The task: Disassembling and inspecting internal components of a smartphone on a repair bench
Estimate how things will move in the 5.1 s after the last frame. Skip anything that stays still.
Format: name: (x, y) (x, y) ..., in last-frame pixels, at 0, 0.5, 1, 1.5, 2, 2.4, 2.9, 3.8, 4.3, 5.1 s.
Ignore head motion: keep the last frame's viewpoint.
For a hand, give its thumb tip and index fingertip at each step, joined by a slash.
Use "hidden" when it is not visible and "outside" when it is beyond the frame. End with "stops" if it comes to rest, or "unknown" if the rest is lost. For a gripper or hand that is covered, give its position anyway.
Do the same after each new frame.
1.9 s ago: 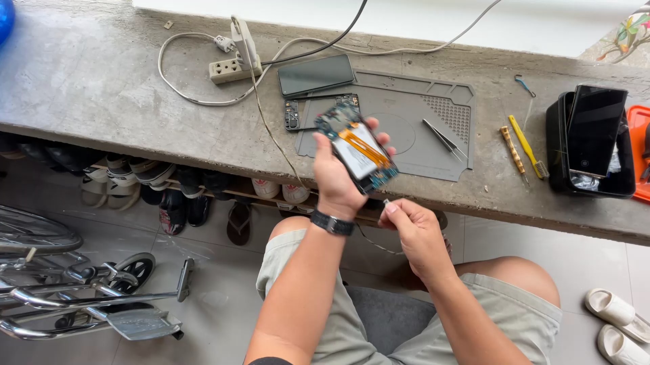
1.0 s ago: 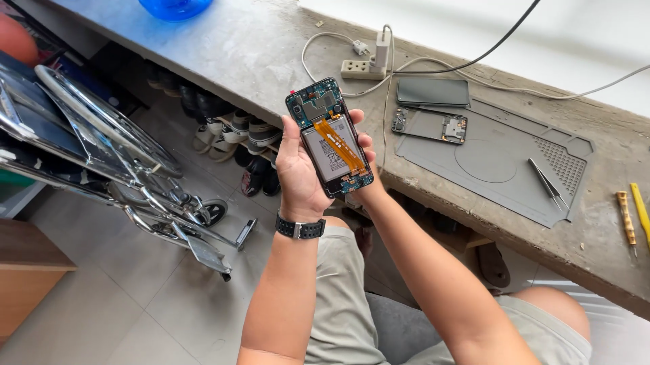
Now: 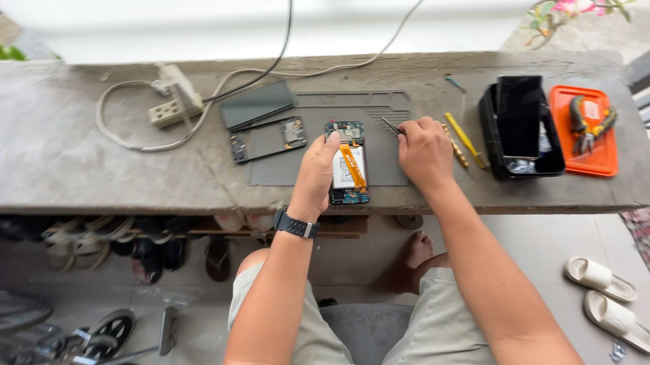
opened smartphone with exposed battery and orange ribbon cable: (347, 163) (359, 154) (364, 141) (336, 138) (346, 137) (350, 137) (355, 138) (342, 140) (344, 141) (362, 154)
metal tweezers: (397, 130) (419, 123) (403, 122) stops
left hand: (335, 137)/(344, 137) (350, 144)/(337, 120) (341, 147)/(345, 120) (326, 154)/(324, 135) (335, 152)/(331, 133) (338, 150)/(335, 131) (344, 149)/(341, 131) (327, 150)/(326, 132) (329, 151)/(328, 134) (359, 163)/(356, 144)
right hand: (402, 138)/(403, 130) (417, 140)/(416, 131) (358, 182)/(386, 136) (327, 186)/(354, 133) (336, 185)/(363, 134) (340, 182)/(365, 134) (345, 183)/(370, 137) (337, 189)/(364, 137) (385, 152)/(373, 139) (376, 146)/(373, 137)

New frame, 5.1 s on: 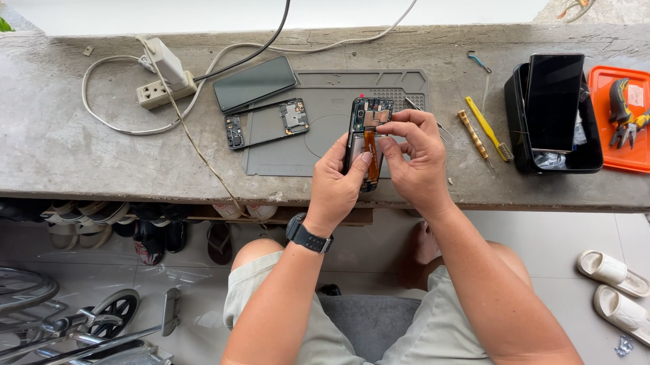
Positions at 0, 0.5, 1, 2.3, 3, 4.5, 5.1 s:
opened smartphone with exposed battery and orange ribbon cable: (369, 143) (370, 146) (371, 148) (370, 150) (371, 152) (376, 159) (379, 160)
left hand: (365, 152)/(362, 131) (372, 156)/(365, 132) (374, 157)/(369, 132) (368, 158)/(367, 134) (372, 168)/(375, 143) (376, 170)/(378, 145) (379, 172)/(380, 147)
right hand: (384, 135)/(381, 124) (385, 133)/(381, 126) (389, 132)/(383, 128) (387, 134)/(392, 128) (375, 147)/(381, 137) (379, 154)/(386, 141) (390, 144)/(391, 142)

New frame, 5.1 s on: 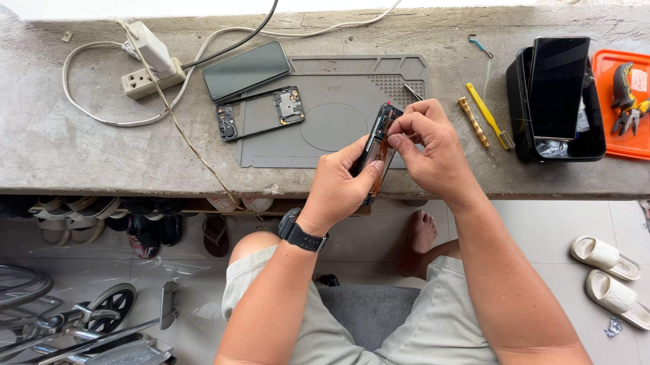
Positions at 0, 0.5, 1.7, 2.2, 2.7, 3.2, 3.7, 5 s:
opened smartphone with exposed battery and orange ribbon cable: (378, 150) (368, 143) (357, 132) (363, 139) stops
gold precision screwdriver: (474, 123) (474, 123) (474, 123) (474, 123) (463, 113) (458, 106) (450, 93) (441, 111)
left hand: (378, 162)/(380, 135) (360, 137)/(369, 121) (379, 144)/(371, 101) (362, 164)/(375, 110) (365, 166)/(372, 115) (363, 166)/(373, 116) (365, 165)/(373, 118) (366, 165)/(367, 122)
right hand: (390, 133)/(390, 131) (388, 133)/(387, 110) (399, 128)/(402, 103) (430, 122)/(425, 111) (464, 124)/(461, 107) (452, 111)/(460, 83) (459, 86)/(468, 80) (431, 119)/(439, 104)

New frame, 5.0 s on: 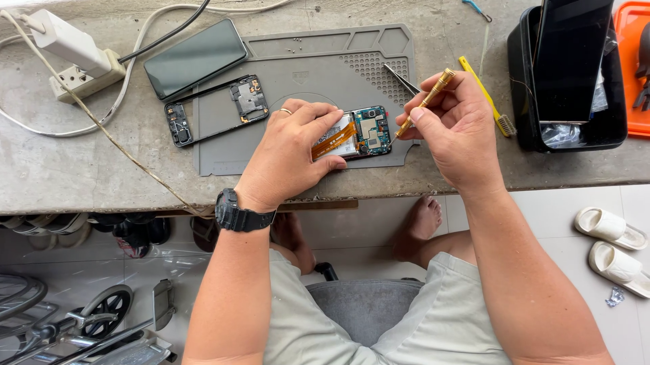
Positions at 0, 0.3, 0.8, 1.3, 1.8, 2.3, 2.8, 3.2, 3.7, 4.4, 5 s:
opened smartphone with exposed battery and orange ribbon cable: (336, 137) (337, 137) (338, 136) (340, 137) (346, 123) (347, 118) (348, 115) (350, 116) (348, 116) (346, 115) (338, 115)
metal tweezers: (406, 83) (406, 83) (406, 83) (405, 80) (456, 90) (430, 118) (426, 120) (423, 123) (418, 128) (408, 127) (433, 104)
gold precision screwdriver: (425, 103) (432, 99) (444, 85) (424, 83) stops
left hand: (344, 164)/(341, 115) (345, 165)/(342, 118) (349, 161)/(345, 115) (349, 164)/(352, 113) (359, 143)/(339, 81) (361, 137)/(351, 85) (362, 136)/(357, 101) (363, 134)/(358, 104) (361, 133)/(354, 104) (362, 133)/(353, 102) (353, 132)/(348, 94)
right hand: (415, 109)/(424, 91) (423, 104)/(425, 87) (445, 95)/(450, 93) (414, 93)/(411, 71) (456, 92)/(455, 82) (408, 114)/(423, 111) (406, 114)/(422, 113) (403, 116)/(418, 115) (403, 117)/(417, 116) (404, 118)/(415, 116) (437, 101)/(438, 95)

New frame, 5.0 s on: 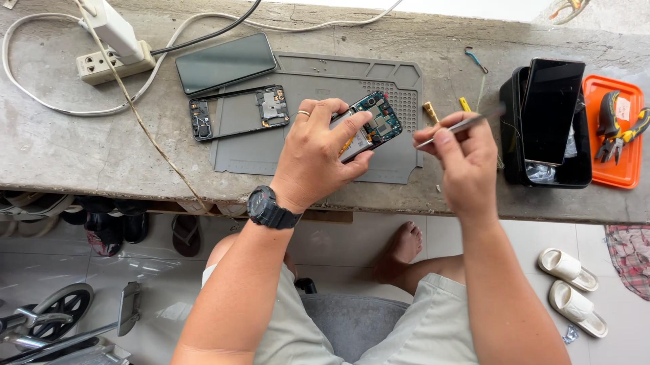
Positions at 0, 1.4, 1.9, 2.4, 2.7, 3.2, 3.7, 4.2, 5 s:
opened smartphone with exposed battery and orange ribbon cable: (355, 132) (345, 142) stops
metal tweezers: (451, 130) (427, 117) stops
gold precision screwdriver: (434, 117) (417, 129) (401, 133) (384, 132) (387, 134) (387, 134) (391, 131) (397, 133) (408, 130)
left hand: (366, 149)/(368, 115) (352, 155)/(365, 146) (345, 154)/(347, 143) (344, 151)/(347, 142) (345, 150)/(346, 141) (345, 149)/(347, 142) (355, 149)/(353, 148) (356, 149)/(354, 148) (357, 141)/(354, 140)
right hand: (443, 132)/(444, 126) (401, 137)/(408, 127) (389, 138)/(395, 132) (378, 140)/(399, 98) (371, 138)/(380, 115) (373, 141)/(377, 115) (377, 136)/(390, 108) (380, 139)/(397, 103) (382, 140)/(399, 118)

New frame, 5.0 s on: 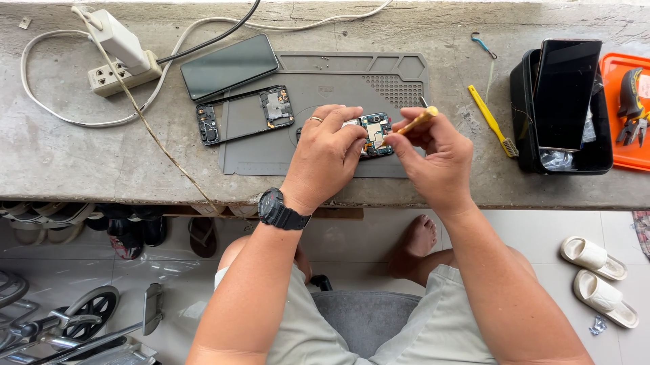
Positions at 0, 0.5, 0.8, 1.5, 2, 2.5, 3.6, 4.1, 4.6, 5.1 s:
metal tweezers: (425, 102) (425, 102) (425, 102) (462, 131) (420, 144) (407, 149) (410, 122) (366, 65) (425, 106) (434, 108)
gold precision screwdriver: (411, 125) (481, 103) (479, 116) stops
left hand: (363, 136)/(361, 136) (365, 141)/(364, 142) (365, 139)/(365, 140) (349, 130)/(348, 131) (347, 130)/(347, 130) (347, 132)/(345, 133) (350, 135)/(349, 132) (349, 166)/(351, 128) (352, 165)/(351, 119) (350, 169)/(354, 109)
right hand: (388, 135)/(404, 111) (462, 119)/(477, 95) (448, 120)/(453, 119) (447, 135)/(456, 126) (415, 142)/(410, 136) (405, 145)/(403, 144) (407, 119)/(406, 119) (374, 65)/(375, 65) (423, 112)/(425, 97) (385, 149)/(394, 109)

